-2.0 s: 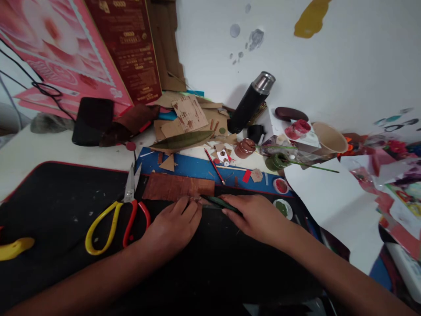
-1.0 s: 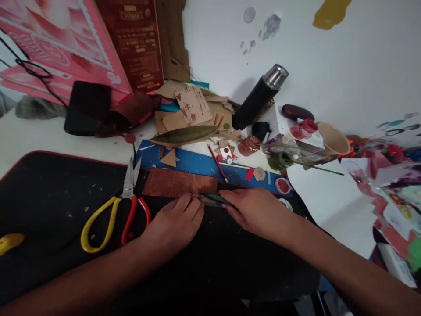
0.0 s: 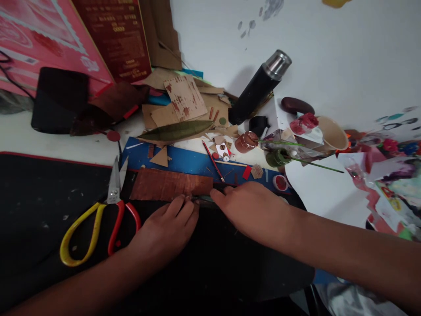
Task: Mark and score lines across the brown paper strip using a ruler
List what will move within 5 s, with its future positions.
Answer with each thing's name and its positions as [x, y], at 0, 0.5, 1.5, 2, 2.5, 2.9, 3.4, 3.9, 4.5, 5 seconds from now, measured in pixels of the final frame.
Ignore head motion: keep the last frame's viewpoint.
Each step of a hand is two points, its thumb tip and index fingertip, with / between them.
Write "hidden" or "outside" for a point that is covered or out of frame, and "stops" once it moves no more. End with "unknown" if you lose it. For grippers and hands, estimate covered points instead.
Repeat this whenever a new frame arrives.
green and black utility knife: [208, 198] [211, 198] [222, 200] [219, 201] [220, 200] [219, 199] [217, 197] [219, 198] [220, 198] [223, 197]
right hand: [231, 203]/[220, 200] [235, 203]/[225, 202] [235, 205]/[233, 204] [230, 208]/[228, 205] [231, 206]/[229, 203] [230, 204]/[228, 202] [231, 202]/[228, 201] [234, 202]/[231, 202] stops

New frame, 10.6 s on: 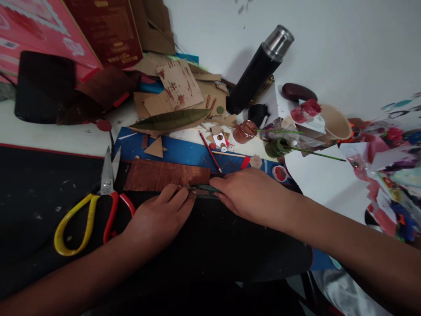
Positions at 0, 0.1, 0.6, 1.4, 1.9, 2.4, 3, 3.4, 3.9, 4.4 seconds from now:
green and black utility knife: [209, 188] [207, 188] [209, 187] [214, 188] [220, 189] [210, 189] [204, 187] [209, 188] [212, 189] [224, 190]
right hand: [222, 192]/[220, 192] [223, 191]/[219, 191] [230, 190]/[222, 191] [236, 192]/[229, 193] [233, 195]/[231, 192] [223, 193]/[221, 192] [223, 188]/[216, 189] [231, 189]/[224, 190] [234, 190]/[227, 192] [226, 196]/[219, 188]

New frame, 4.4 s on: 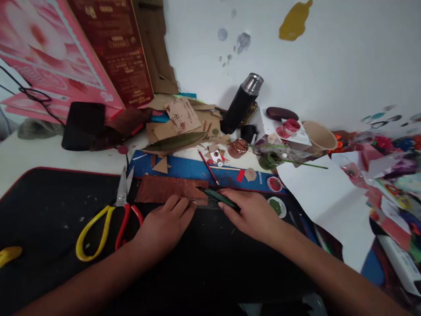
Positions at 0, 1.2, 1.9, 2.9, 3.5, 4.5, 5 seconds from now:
green and black utility knife: [221, 198] [230, 189] [219, 205] [212, 200] [205, 197] [214, 197] [213, 198]
left hand: [181, 212]/[194, 204] [186, 208]/[189, 200] [187, 221]/[193, 210] stops
right hand: [222, 203]/[217, 197] [228, 195]/[224, 190] [220, 210]/[213, 203] [218, 204]/[216, 201] [219, 197]/[217, 197] [227, 199]/[224, 198] [227, 200]/[224, 199]

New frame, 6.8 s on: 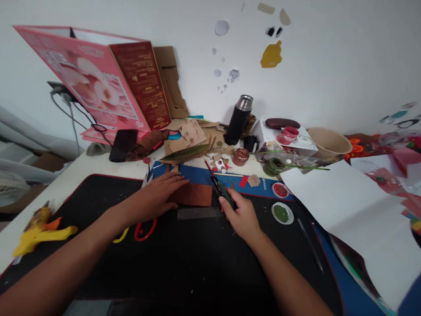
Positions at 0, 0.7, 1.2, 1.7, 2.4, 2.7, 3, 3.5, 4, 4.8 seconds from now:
brown paper strip: [187, 194] [188, 183] [180, 203] [180, 193] [180, 193] [180, 193] [180, 193] [180, 193] [180, 193] [187, 216]
clear plastic ruler: [201, 212] [201, 212] [201, 212] [206, 214] [211, 220] [212, 213] [214, 206] [217, 211] [211, 227] [219, 215]
green and black utility knife: [223, 192] [224, 193] [223, 193] [224, 191] [229, 195] [223, 196] [229, 193] [225, 211] [213, 223] [228, 203]
left hand: [174, 200]/[188, 181] [184, 195]/[187, 175] [186, 217]/[185, 191] [195, 218]/[197, 212] [198, 221]/[199, 224] [204, 213]/[204, 217] [206, 209]/[205, 214] [205, 214]/[205, 223] [192, 234]/[199, 235] [173, 248]/[183, 216]
right hand: [222, 197]/[218, 192] [221, 198]/[218, 192] [221, 198]/[218, 191] [221, 197]/[218, 193] [227, 201]/[225, 201] [220, 201]/[218, 200] [226, 200]/[223, 199] [220, 216]/[214, 210] [208, 228]/[205, 225] [224, 210]/[225, 220]

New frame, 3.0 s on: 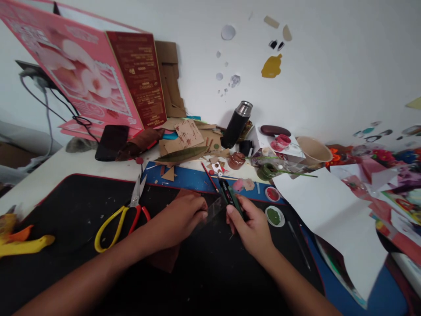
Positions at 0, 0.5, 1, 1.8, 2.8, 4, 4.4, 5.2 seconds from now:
brown paper strip: [167, 256] [167, 256] [167, 256] [186, 221] [196, 237] stops
clear plastic ruler: [213, 210] [218, 216] [210, 232] [218, 219] [217, 207] [205, 211] [209, 210] [210, 207]
green and black utility knife: [231, 197] [227, 216] [214, 228] [229, 208] [225, 196] [217, 205] [224, 198] [229, 187]
left hand: [206, 213]/[205, 218] [207, 220]/[206, 229] [192, 240]/[199, 241] [170, 255]/[181, 221] [189, 221]/[201, 211] [200, 249]/[206, 243] [192, 234]/[204, 223] [195, 230]/[200, 210]
right hand: [228, 205]/[224, 204] [222, 222]/[215, 215] [210, 234]/[205, 230] [225, 215]/[225, 225] [221, 203]/[220, 204] [214, 210]/[211, 207] [221, 204]/[220, 206] [225, 193]/[225, 200]

